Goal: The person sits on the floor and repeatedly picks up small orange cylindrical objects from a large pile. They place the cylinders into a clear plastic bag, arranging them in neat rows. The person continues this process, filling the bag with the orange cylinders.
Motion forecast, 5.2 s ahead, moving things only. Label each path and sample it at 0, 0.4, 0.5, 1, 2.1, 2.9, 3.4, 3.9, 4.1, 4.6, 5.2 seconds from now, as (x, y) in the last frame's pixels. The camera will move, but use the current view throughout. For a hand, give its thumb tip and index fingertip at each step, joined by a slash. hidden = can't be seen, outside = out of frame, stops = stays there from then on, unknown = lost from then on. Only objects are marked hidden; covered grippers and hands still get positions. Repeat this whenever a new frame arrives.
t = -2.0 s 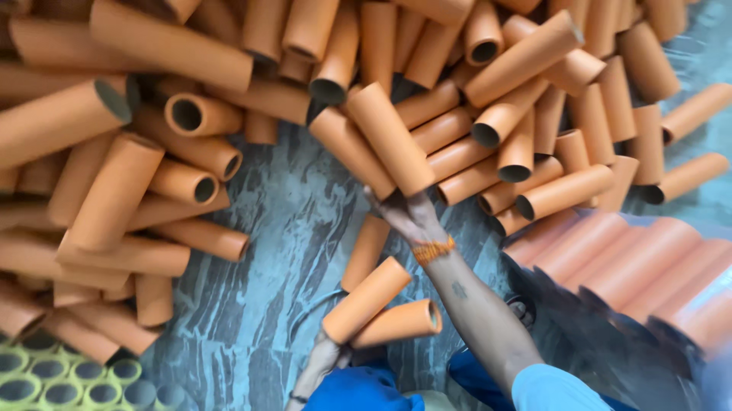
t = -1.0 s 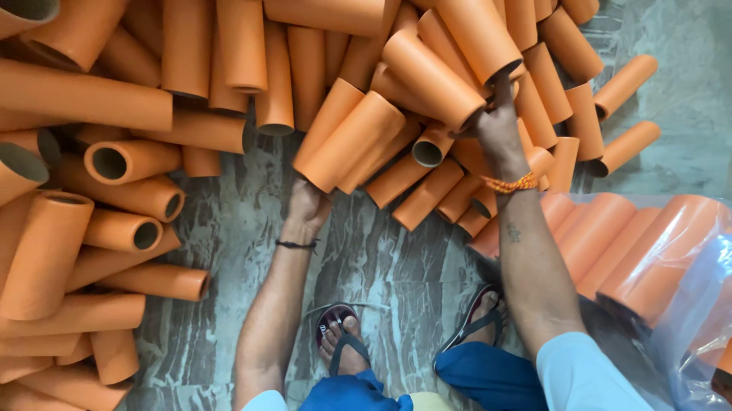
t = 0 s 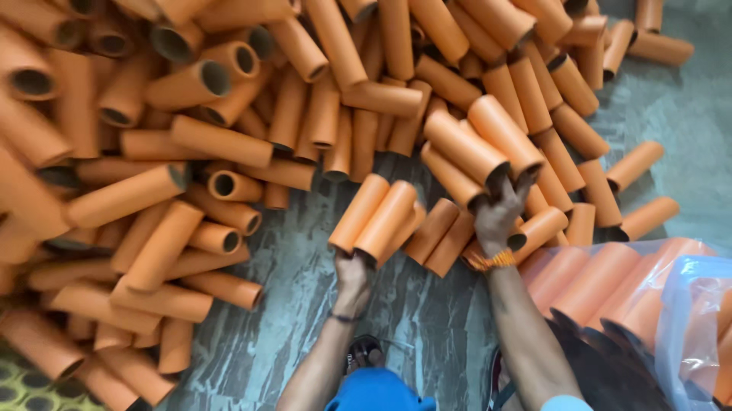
clear plastic bag of orange tubes: (640, 320) (640, 320) (640, 320) (640, 320) (640, 320) (641, 364) (643, 361) (682, 357) (692, 374) (693, 381) (713, 377)
bunch of orange tubes: (377, 219) (330, 303) (335, 307) (338, 300) outside outside stops
bunch of orange tubes: (480, 148) (468, 231) (469, 231) (451, 335) outside outside stops
left hand: (360, 240)/(352, 227) (333, 292)/(337, 281) (348, 288)/(352, 279) (356, 288)/(353, 283) outside outside/(677, 231) outside/(707, 257) outside (713, 297)/(697, 295) outside outside
right hand: (484, 192)/(490, 170) (483, 247)/(481, 227) (474, 243)/(469, 224) (439, 334)/(430, 330) outside outside outside outside outside outside outside

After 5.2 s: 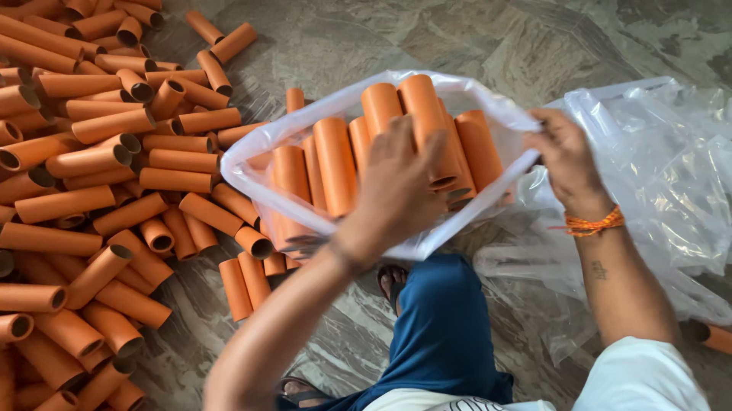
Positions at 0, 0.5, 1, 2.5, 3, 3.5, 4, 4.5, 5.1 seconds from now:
clear plastic bag of orange tubes: (377, 174) (377, 176) (387, 167) (374, 173) (383, 172) (374, 168) (391, 142) (305, 200) (305, 200)
bunch of orange tubes: (452, 143) (444, 139) (441, 142) (455, 146) (455, 146) (431, 133) (394, 135) hidden hidden
left hand: (440, 189)/(435, 127) (494, 180)/(496, 148) (466, 206)/(477, 168) (240, 159)/(233, 158) (226, 158)/(205, 143) (513, 143)/(493, 124) (231, 152)/(179, 134) (183, 276)/(166, 266) (127, 389)/(113, 389)
right hand: (524, 141)/(520, 122) (544, 135)/(524, 125) (572, 97)/(569, 94) (536, 102)/(527, 81) (537, 92)/(527, 73) (533, 91)/(526, 65) (400, 121)/(400, 100) (194, 281)/(174, 268) (222, 297)/(203, 312)

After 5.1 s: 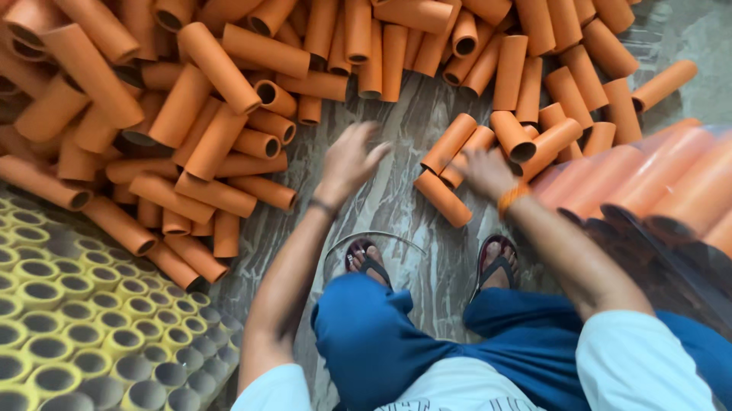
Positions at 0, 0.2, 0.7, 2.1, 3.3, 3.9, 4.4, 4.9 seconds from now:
bunch of orange tubes: hidden hidden hidden (488, 187) (464, 83) (466, 75) (369, 187) (379, 188)
bunch of orange tubes: hidden hidden (500, 153) (546, 175) (520, 85) (524, 94) (456, 179) (459, 208)
left hand: (386, 147)/(375, 128) (376, 205)/(372, 186) (435, 179)/(443, 161) (457, 208)/(470, 203) (444, 116)/(441, 108) (436, 107)/(439, 100) (362, 200)/(366, 186) (389, 208)/(383, 202)
right hand: (467, 172)/(442, 158) (471, 220)/(444, 206) (496, 192)/(515, 177) (533, 209)/(523, 197) (492, 129)/(512, 123) (511, 138)/(517, 133) (454, 199)/(453, 183) (436, 214)/(431, 204)

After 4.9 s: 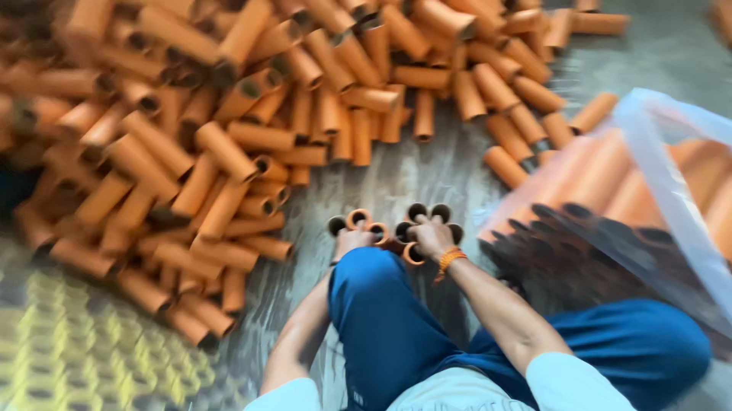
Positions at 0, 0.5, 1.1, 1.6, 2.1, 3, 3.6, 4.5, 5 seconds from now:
clear plastic bag of orange tubes: (623, 205) (623, 205) (623, 205) (643, 291) (615, 277) (661, 288) (658, 263) (696, 268) (676, 268)
bunch of orange tubes: (360, 231) (621, 149) outside outside stops
bunch of orange tubes: (427, 232) outside outside outside stops
left hand: (375, 252)/(370, 249) (578, 263)/(595, 258) (729, 343)/outside (685, 142)/(634, 149) (716, 139)/(656, 157) (646, 174)/(641, 178) (647, 119)/(654, 88) (697, 122)/(704, 120) (694, 129)/(705, 124)
right hand: (416, 248)/(410, 241) outside outside outside outside outside outside (660, 205)/(665, 200) (730, 278)/outside

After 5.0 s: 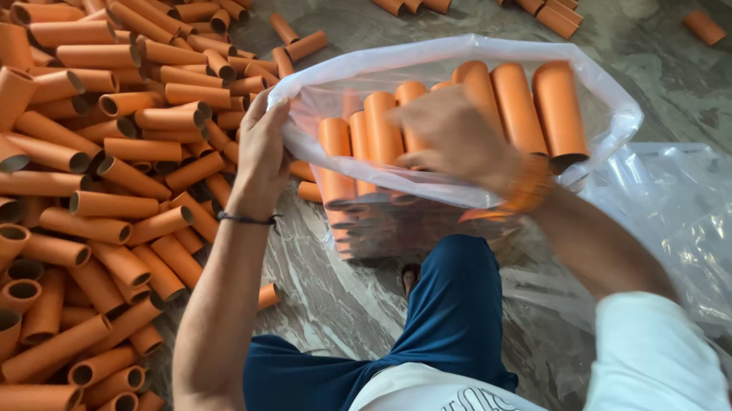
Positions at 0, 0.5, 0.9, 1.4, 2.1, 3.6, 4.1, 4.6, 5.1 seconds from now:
clear plastic bag of orange tubes: (446, 148) (461, 152) (446, 149) (280, 213) stops
bunch of orange tubes: (520, 112) (520, 112) (528, 126) hidden hidden hidden hidden hidden hidden
bunch of orange tubes: hidden hidden hidden hidden hidden (211, 360) (250, 387) (239, 390) (211, 343)
bunch of orange tubes: hidden hidden hidden hidden hidden (254, 301) (174, 319) (235, 299) (230, 246)
left hand: (282, 101)/(291, 87) (306, 96)/(312, 83) (268, 113)/(282, 102) (180, 322)/(170, 320) (116, 362)/(68, 366) (226, 369)/(225, 356) outside outside (198, 393)/(198, 384)
right hand: (407, 169)/(401, 123) (423, 158)/(422, 128) (485, 116)/(509, 88) (314, 247)/(282, 224) (170, 282)/(137, 254) (262, 277)/(262, 281) (191, 311)/(186, 328) (243, 283)/(240, 287) (241, 252)/(230, 256)

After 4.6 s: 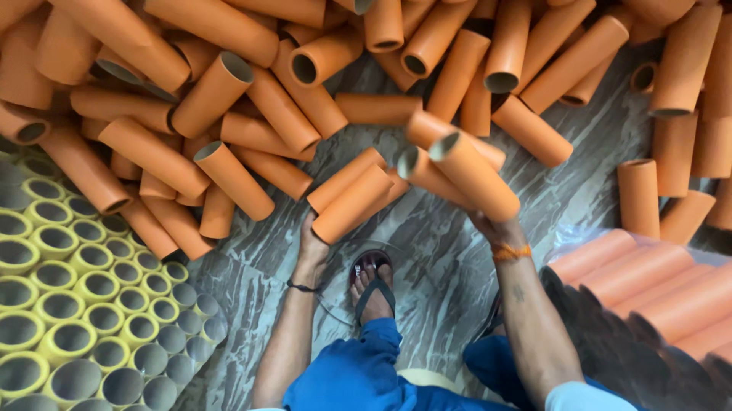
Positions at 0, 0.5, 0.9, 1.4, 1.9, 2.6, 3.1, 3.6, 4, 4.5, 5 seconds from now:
clear plastic bag of orange tubes: (646, 314) (646, 314) (646, 314) (646, 314) (646, 314) (646, 314) (646, 314) (646, 314) (646, 314) (646, 314) outside
bunch of orange tubes: (355, 196) (387, 141) (437, 40) (444, 105) (463, 77) (464, 90) (445, 178) (594, 294) outside outside outside
bunch of orange tubes: (457, 169) (537, 146) (538, 41) (530, 119) (661, 124) (551, 150) (555, 212) (698, 342) outside outside outside
left hand: (336, 218)/(328, 201) (338, 157)/(344, 146) (407, 85)/(412, 79) (404, 125)/(416, 113) (454, 112)/(453, 99) (460, 132)/(461, 118) (456, 203)/(462, 201) (552, 320)/(589, 317) outside outside outside
right hand: (486, 183)/(472, 165) (536, 170)/(518, 143) (547, 72)/(533, 58) (529, 149)/(513, 129) (604, 167)/(639, 159) (548, 194)/(565, 177) (536, 230)/(533, 214) outside outside outside outside

